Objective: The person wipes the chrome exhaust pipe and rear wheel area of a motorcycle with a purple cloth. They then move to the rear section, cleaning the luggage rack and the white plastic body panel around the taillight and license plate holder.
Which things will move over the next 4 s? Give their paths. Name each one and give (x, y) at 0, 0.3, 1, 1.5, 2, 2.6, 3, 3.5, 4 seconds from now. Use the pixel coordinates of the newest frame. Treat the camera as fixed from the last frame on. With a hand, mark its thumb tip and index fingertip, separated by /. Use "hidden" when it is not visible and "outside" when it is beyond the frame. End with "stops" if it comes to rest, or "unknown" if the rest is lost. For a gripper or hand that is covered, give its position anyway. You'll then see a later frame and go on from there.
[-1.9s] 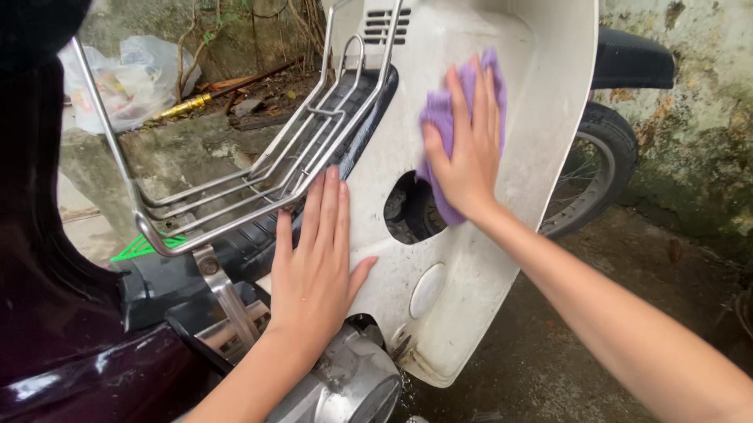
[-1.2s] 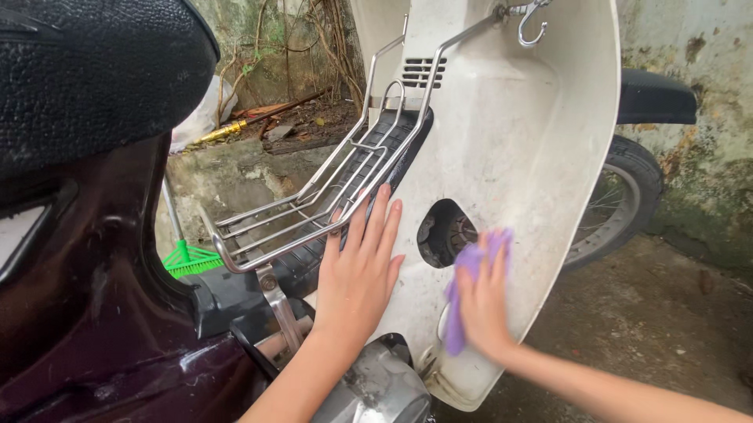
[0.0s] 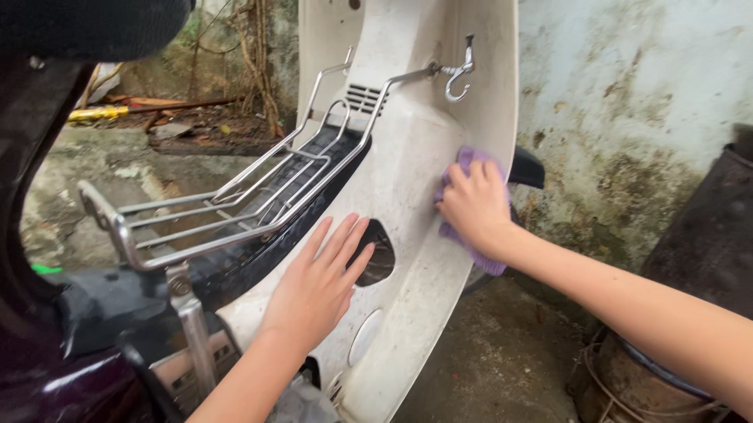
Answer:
purple cloth: (473, 206) (466, 207) (432, 259) (448, 233) (435, 273) (434, 277) (374, 400) (397, 377) (446, 250)
left hand: (352, 292)/(373, 247) (351, 297)/(366, 251) (349, 308)/(368, 263) (346, 293)/(360, 246) (338, 338)/(366, 295) (332, 337)/(359, 302) (328, 344)/(354, 306) (328, 340)/(351, 298) (337, 326)/(360, 253)
right hand: (442, 209)/(456, 194) (437, 233)/(452, 200) (430, 286)/(421, 267) (442, 241)/(448, 239) (443, 272)/(443, 269) (433, 271)/(441, 277) (365, 397)/(371, 400) (385, 372)/(393, 374) (440, 248)/(436, 228)

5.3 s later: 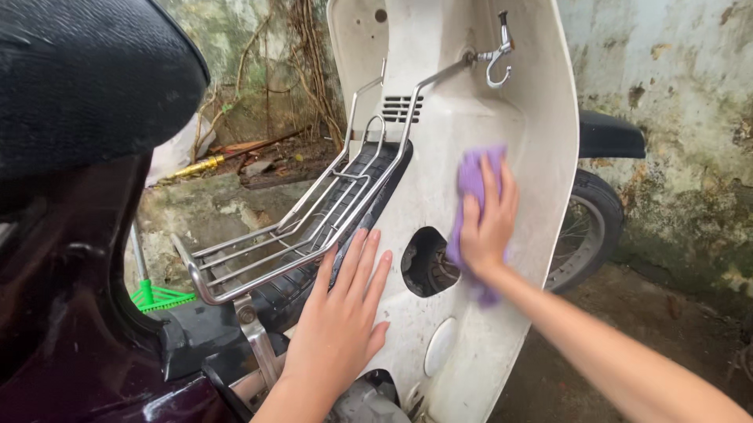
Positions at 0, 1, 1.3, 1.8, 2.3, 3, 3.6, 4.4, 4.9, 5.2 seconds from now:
purple cloth: (480, 217) (488, 233) (484, 189) (472, 172) (483, 185) (483, 219) (479, 240) (469, 223) (476, 230) (484, 263)
left hand: (389, 325)/(391, 251) (401, 298)/(401, 232) (403, 296)/(403, 233) (399, 299)/(401, 233) (402, 297)/(403, 233) stops
right hand: (472, 195)/(482, 159) (479, 204)/(491, 171) (463, 186)/(461, 149) (444, 163)/(454, 123) (458, 155)/(474, 127) (457, 213)/(460, 181) (463, 240)/(464, 210) (445, 225)/(437, 188) (456, 209)/(464, 173) (470, 252)/(477, 216)

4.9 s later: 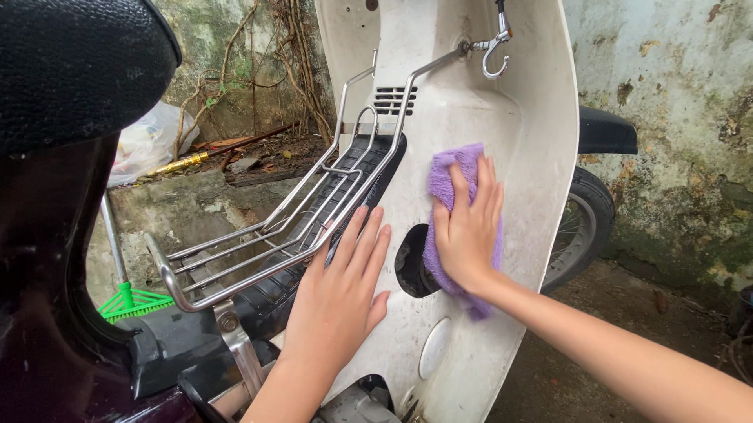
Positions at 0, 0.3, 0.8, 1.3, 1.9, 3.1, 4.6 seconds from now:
purple cloth: (462, 223) (471, 258) (475, 253) (472, 251) (473, 237) (464, 274) (414, 380)
left hand: (390, 292)/(387, 224) (389, 294)/(386, 226) (388, 294)/(388, 227) (390, 296)/(391, 228) (390, 294)/(390, 226) (386, 296)/(384, 228) (357, 342)/(360, 272)
right hand: (442, 201)/(450, 164) (457, 247)/(463, 209) (452, 243)/(465, 210) (452, 247)/(452, 207) (443, 235)/(450, 188) (451, 250)/(459, 214) (385, 380)/(382, 337)

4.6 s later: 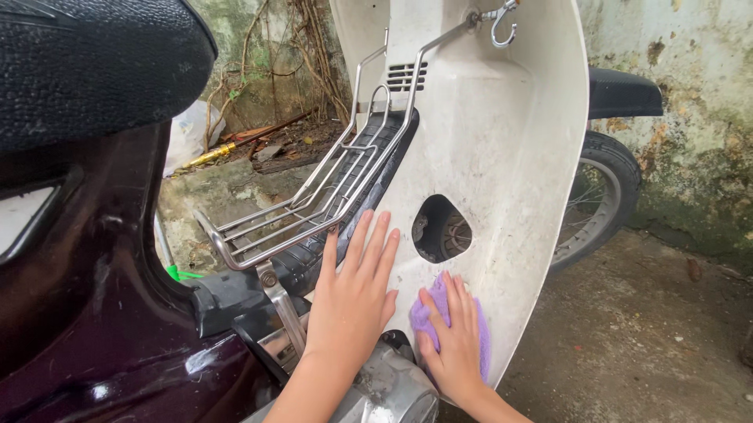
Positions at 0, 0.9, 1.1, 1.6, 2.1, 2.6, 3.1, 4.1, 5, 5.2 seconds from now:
purple cloth: (449, 327) (431, 290) (429, 282) (428, 292) (438, 226) (447, 208) (447, 311) (497, 189) (468, 296) (455, 297)
left hand: (397, 293)/(397, 231) (396, 296)/(379, 222) (392, 294)/(372, 223) (391, 299)/(371, 225) (392, 286)/(363, 221) (394, 295)/(369, 224) (403, 327)/(390, 254) (434, 272)/(424, 202) (429, 284)/(423, 219) (423, 290)/(423, 223)
right hand: (423, 328)/(419, 292) (400, 269)/(398, 231) (393, 260)/(411, 229) (407, 298)/(399, 269) (410, 195)/(404, 164) (411, 174)/(406, 146) (431, 325)/(433, 289) (478, 160)/(479, 122) (450, 294)/(455, 255) (429, 309)/(424, 274)

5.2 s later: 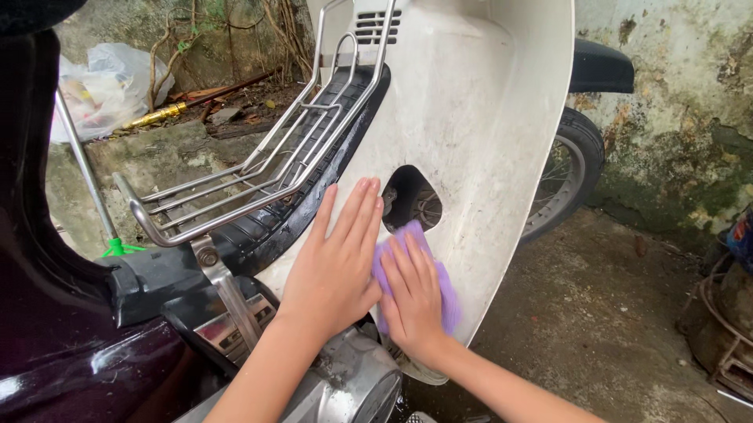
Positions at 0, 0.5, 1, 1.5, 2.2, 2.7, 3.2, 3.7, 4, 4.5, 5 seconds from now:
purple cloth: (414, 280) (411, 283) (433, 266) (468, 136) (468, 141) (475, 148) (430, 309) (455, 188) (451, 198) (425, 81) (442, 133)
left hand: (379, 272)/(381, 199) (351, 255)/(369, 202) (353, 264)/(358, 201) (358, 260)/(362, 197) (366, 241)/(348, 176) (369, 247)/(356, 179) (367, 253)/(355, 185) (369, 247)/(355, 180) (363, 251)/(348, 181) stops
right hand: (386, 292)/(382, 255) (384, 279)/(386, 239) (437, 229)/(458, 197) (456, 88)/(476, 45) (447, 104)/(454, 57) (449, 119)/(457, 74) (425, 283)/(438, 246) (462, 137)/(483, 107) (439, 188)/(457, 155) (378, 75)/(385, 31) (403, 114)/(432, 77)

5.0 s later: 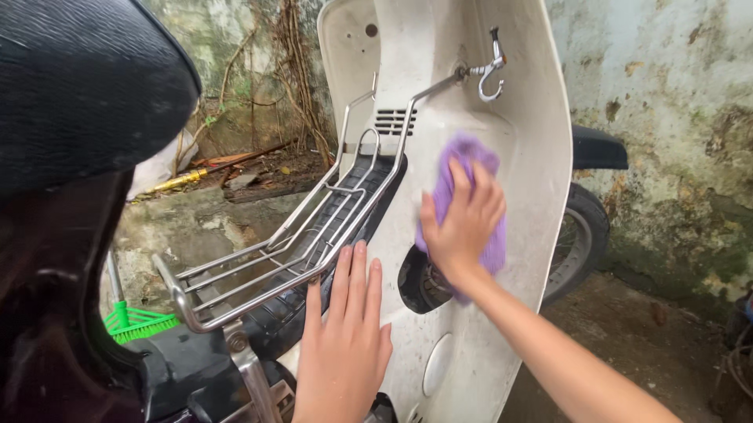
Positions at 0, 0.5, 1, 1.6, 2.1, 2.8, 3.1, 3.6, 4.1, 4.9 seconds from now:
purple cloth: (464, 211) (484, 228) (483, 279) (459, 384) (451, 381) (416, 315) (422, 353) (409, 315) (426, 295) (405, 325)
left hand: (389, 326)/(377, 259) (399, 317)/(385, 253) (399, 330)/(390, 264) (394, 348)/(388, 278) (380, 345)/(387, 280) (379, 360)/(367, 285) (378, 356)/(361, 284) (359, 352)/(352, 288) (352, 355)/(346, 291) (348, 354)/(340, 293)
right hand: (427, 194)/(453, 163) (465, 203)/(483, 174) (465, 264)/(486, 235) (444, 377)/(458, 330) (431, 378)/(441, 334) (383, 319)/(384, 269) (397, 373)/(395, 326) (375, 320)/(372, 270) (382, 266)/(389, 218) (384, 320)/(364, 276)

